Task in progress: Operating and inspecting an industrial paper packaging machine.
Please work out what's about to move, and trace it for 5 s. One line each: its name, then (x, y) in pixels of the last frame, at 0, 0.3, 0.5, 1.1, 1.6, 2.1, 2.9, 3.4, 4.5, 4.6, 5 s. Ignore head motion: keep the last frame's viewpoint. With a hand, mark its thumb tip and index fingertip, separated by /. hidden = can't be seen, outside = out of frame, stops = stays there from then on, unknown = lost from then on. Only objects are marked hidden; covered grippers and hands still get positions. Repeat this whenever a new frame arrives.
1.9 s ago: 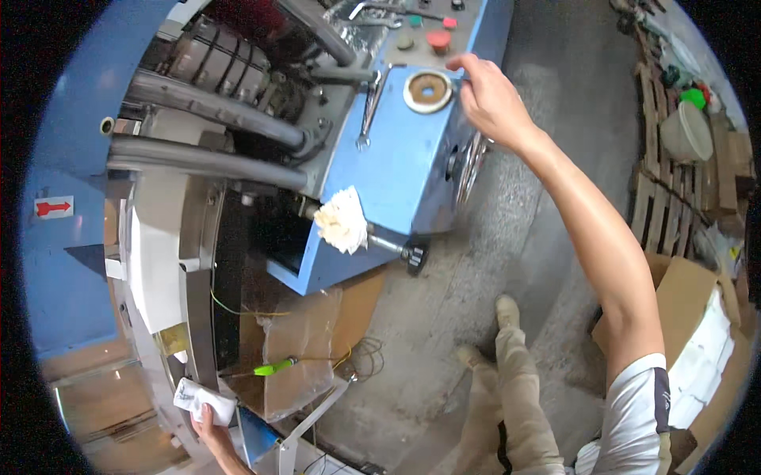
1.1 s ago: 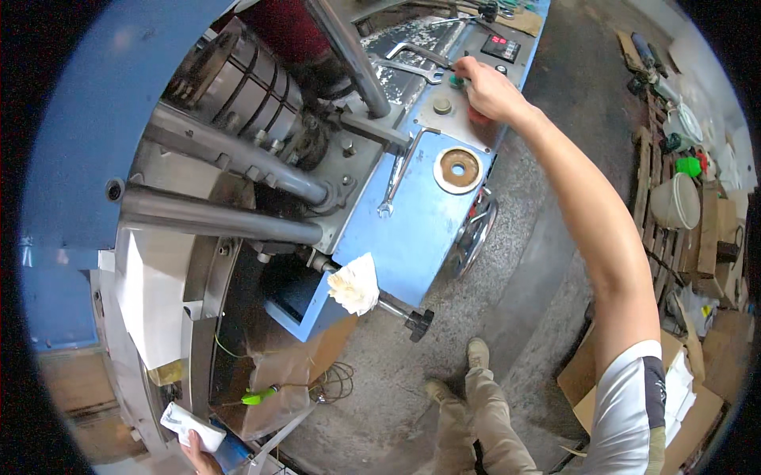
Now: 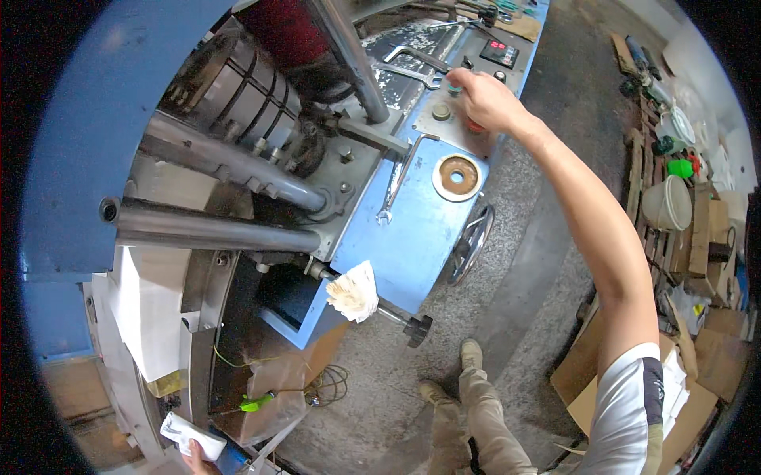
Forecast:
right hand: (470, 89)/(457, 77) (476, 95)/(465, 77) (475, 96)/(464, 79) (498, 136)/(493, 110) (509, 283)/(507, 263) (457, 350)/(456, 337) (453, 357)/(451, 345) (467, 399)/(467, 392) (470, 425)/(478, 418) (465, 429)/(473, 420) (473, 407)/(477, 401)

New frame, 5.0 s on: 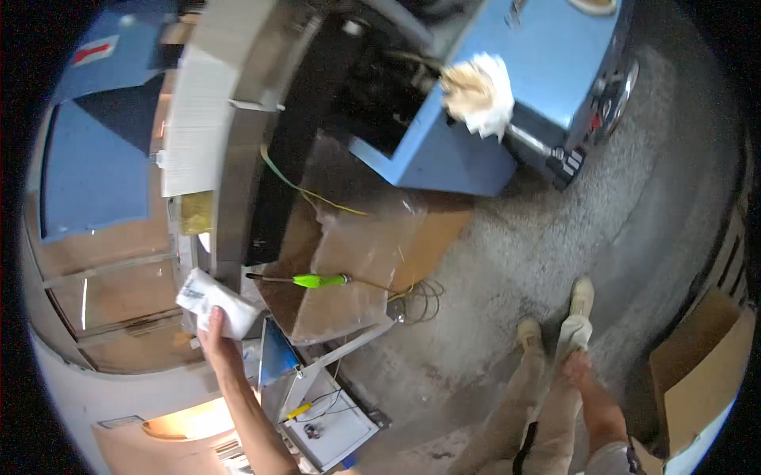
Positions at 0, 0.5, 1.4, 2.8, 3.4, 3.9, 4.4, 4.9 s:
white tissue pack: (218, 304) (201, 309) (196, 309) (198, 310) (222, 301) (292, 314) (439, 208) (503, 381)
left hand: (213, 315)/(210, 298) (200, 316)/(197, 299) (194, 317)/(190, 300) (196, 318)/(194, 303) (221, 309)/(220, 295) (298, 335)/(273, 300) (432, 229)/(420, 204) (499, 394)/(496, 378)
right hand: (563, 361)/(569, 356) (563, 364)/(568, 363) (568, 362)/(578, 353) (570, 369)/(581, 358) (565, 357)/(571, 355) (643, 141)/(642, 133) (546, 186)/(580, 153) (541, 181)/(576, 151)

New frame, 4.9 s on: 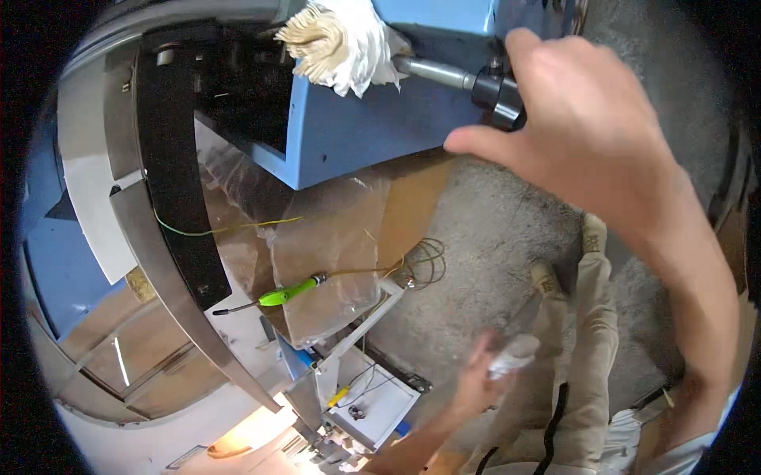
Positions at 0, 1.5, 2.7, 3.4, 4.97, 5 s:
white tissue pack: (512, 356) (548, 374) (557, 374) (557, 373) (466, 411) (441, 414)
black star adjustment knob: (505, 97) (515, 113) (523, 87) (510, 102) (526, 118) (526, 118)
left hand: (510, 372)/(504, 354) (547, 383)/(539, 361) (557, 384)/(545, 355) (558, 384)/(547, 358) (471, 422)/(472, 402) (443, 425)/(443, 406)
right hand: (478, 133)/(523, 70) (485, 71)/(558, 148) (461, 116)/(518, 132) (455, 101)/(515, 140) (545, 164)/(565, 85) (574, 174)/(590, 101)

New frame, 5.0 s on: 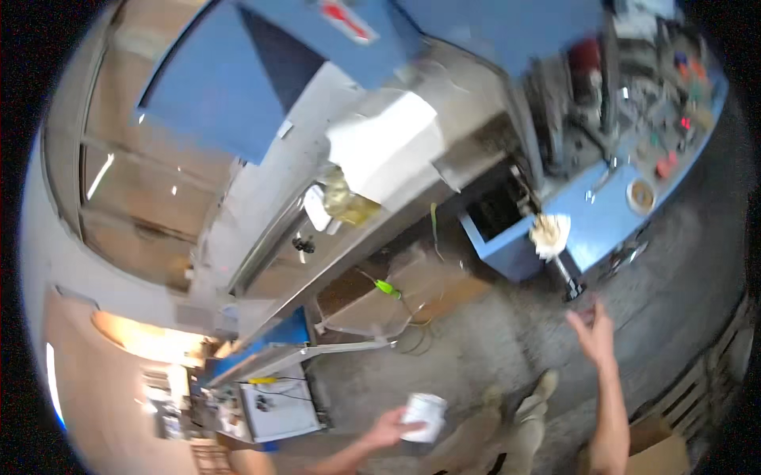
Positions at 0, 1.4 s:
white tissue pack: (423, 418) (243, 127)
blue machine cover door: (228, 81) (206, 76)
left hand: (423, 425)/(424, 415) (242, 135)/(247, 124)
right hand: (574, 318)/(596, 297) (537, 423)/(559, 414)

